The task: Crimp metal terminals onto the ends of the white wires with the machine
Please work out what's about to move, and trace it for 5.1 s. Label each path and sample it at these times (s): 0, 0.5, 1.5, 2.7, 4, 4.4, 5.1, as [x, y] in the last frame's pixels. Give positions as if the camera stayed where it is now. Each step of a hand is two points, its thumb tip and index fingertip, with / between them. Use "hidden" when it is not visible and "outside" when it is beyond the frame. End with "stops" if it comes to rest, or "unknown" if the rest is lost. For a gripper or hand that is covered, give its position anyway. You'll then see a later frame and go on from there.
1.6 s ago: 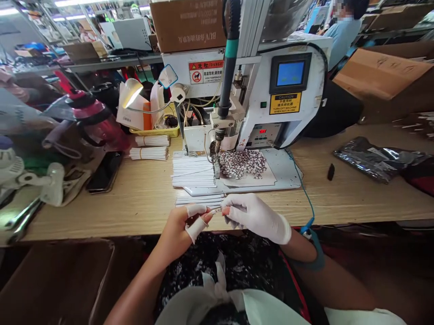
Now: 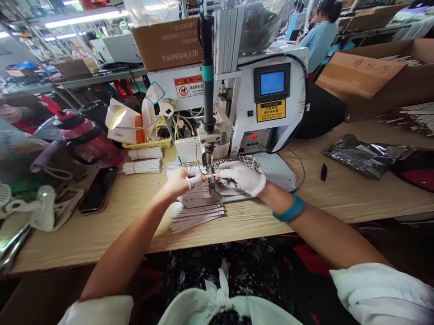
white wire: [195, 178] [195, 170] [194, 174] [208, 196] [209, 192] stops
left hand: [211, 179]/[198, 185] [205, 172]/[193, 177] [206, 176]/[199, 179] [222, 202]/[209, 206] [225, 202]/[216, 205] [224, 201]/[215, 205] [224, 199]/[212, 204]
right hand: [216, 174]/[219, 179] [214, 167]/[216, 169] [220, 172]/[225, 176] [220, 197]/[222, 203] [227, 195]/[224, 194] [226, 194]/[223, 196] [226, 192]/[224, 195]

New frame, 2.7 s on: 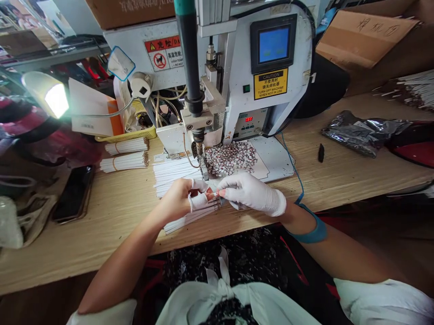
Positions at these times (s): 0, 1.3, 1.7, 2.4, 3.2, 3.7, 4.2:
white wire: [201, 195] [201, 191] [201, 191] [201, 190] [186, 181] [175, 187] [172, 184]
left hand: [218, 199]/[204, 204] [221, 200]/[211, 203] [220, 198]/[210, 202] [220, 196]/[207, 201] [200, 184]/[188, 191] [181, 162]/[182, 168] [177, 164]/[178, 169]
right hand: [215, 192]/[218, 198] [223, 190]/[219, 189] [221, 189]/[218, 191] [222, 186]/[219, 191] [225, 168]/[220, 171] [225, 174]/[223, 178] [221, 175]/[224, 180]

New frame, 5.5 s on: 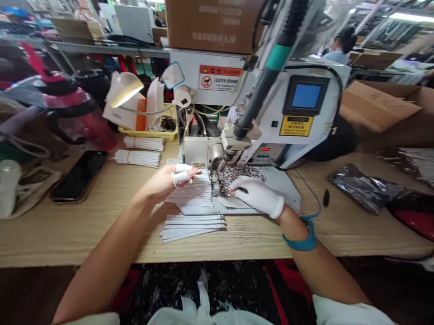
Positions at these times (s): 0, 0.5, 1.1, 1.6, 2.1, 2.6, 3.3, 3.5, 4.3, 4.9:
white wire: [186, 174] [196, 188] [197, 191] [201, 179] stops
small metal terminal: hidden hidden hidden [229, 178] [221, 176] [220, 177] [223, 184] [236, 176] [218, 178] [219, 178]
left hand: [200, 173]/[196, 180] [206, 194]/[195, 198] [209, 197]/[197, 201] [210, 186]/[202, 190] [210, 184]/[202, 188] [212, 185]/[205, 188] [213, 185]/[204, 188] [213, 186]/[206, 188] [209, 185]/[207, 186] [213, 184]/[208, 189]
right hand: [235, 191]/[231, 194] [243, 175]/[238, 175] [240, 184]/[234, 184] [227, 179]/[229, 180] [222, 181]/[223, 176] [220, 181]/[222, 176] [229, 184]/[226, 184] [234, 178]/[238, 176] [220, 181]/[220, 175] [219, 180]/[221, 175]

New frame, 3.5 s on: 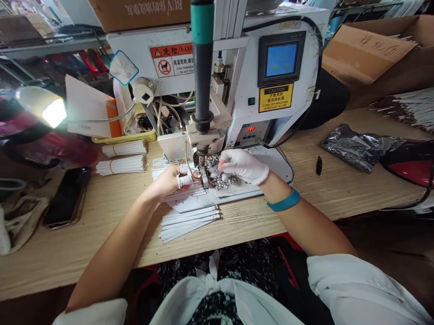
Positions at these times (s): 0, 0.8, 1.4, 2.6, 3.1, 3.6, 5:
white wire: [186, 176] [186, 175] [187, 175] [188, 177] [191, 221] hidden hidden
white wire: hidden hidden hidden hidden hidden [180, 181] [165, 172]
small metal terminal: [218, 166] [203, 172] [203, 171] [205, 171] hidden hidden hidden
left hand: [197, 181]/[192, 184] [194, 181]/[193, 182] [197, 180]/[194, 185] [198, 181]/[192, 184] [202, 223]/[207, 214] [186, 186]/[186, 184] [183, 166]/[178, 172]
right hand: [217, 169]/[221, 166] [205, 174]/[204, 168] [204, 173]/[205, 168] [209, 169]/[212, 163] [216, 171]/[215, 170] [219, 160]/[215, 157] [218, 168]/[214, 170]

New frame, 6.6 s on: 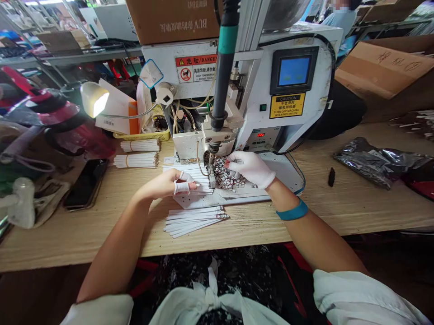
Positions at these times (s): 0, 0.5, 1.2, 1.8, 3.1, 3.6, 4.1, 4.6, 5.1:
white wire: [186, 183] [186, 181] [193, 172] [196, 171] [195, 173] [187, 194] hidden hidden hidden
white wire: hidden hidden hidden hidden hidden hidden [192, 182] [194, 172] [196, 172]
small metal terminal: [226, 162] [227, 161] [214, 169] [214, 169] [215, 168] hidden hidden hidden hidden
small metal terminal: hidden hidden hidden hidden hidden hidden [224, 170] [214, 168] [213, 169]
left hand: [199, 188]/[193, 194] [199, 184]/[191, 191] [205, 177]/[197, 182] [209, 176]/[203, 181] [207, 180]/[200, 183] [188, 189]/[190, 188] [196, 185]/[198, 188] [204, 178]/[197, 183] [206, 179]/[204, 183]
right hand: [225, 164]/[226, 165] [229, 165]/[225, 164] [214, 174]/[216, 169] [214, 173]/[216, 169] [219, 168]/[221, 164] [231, 178]/[228, 179] [225, 172]/[226, 172] [214, 174]/[215, 169] [214, 174]/[215, 169]

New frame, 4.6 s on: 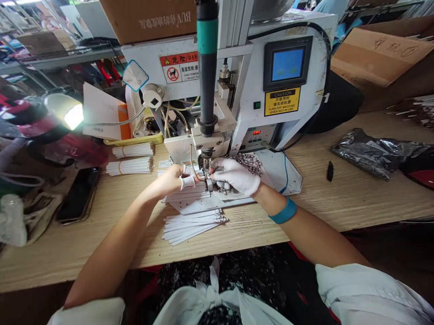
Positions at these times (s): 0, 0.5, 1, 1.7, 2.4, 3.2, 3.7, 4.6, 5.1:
white wire: [189, 177] [191, 176] [192, 177] [197, 195] [202, 210] hidden hidden hidden hidden
right hand: [210, 178]/[211, 172] [210, 178]/[211, 172] [211, 176]/[211, 172] [212, 176]/[215, 173] [226, 190]/[223, 194] [213, 174]/[213, 170] [209, 176]/[209, 172] [210, 176]/[214, 170] [216, 171]/[217, 168]

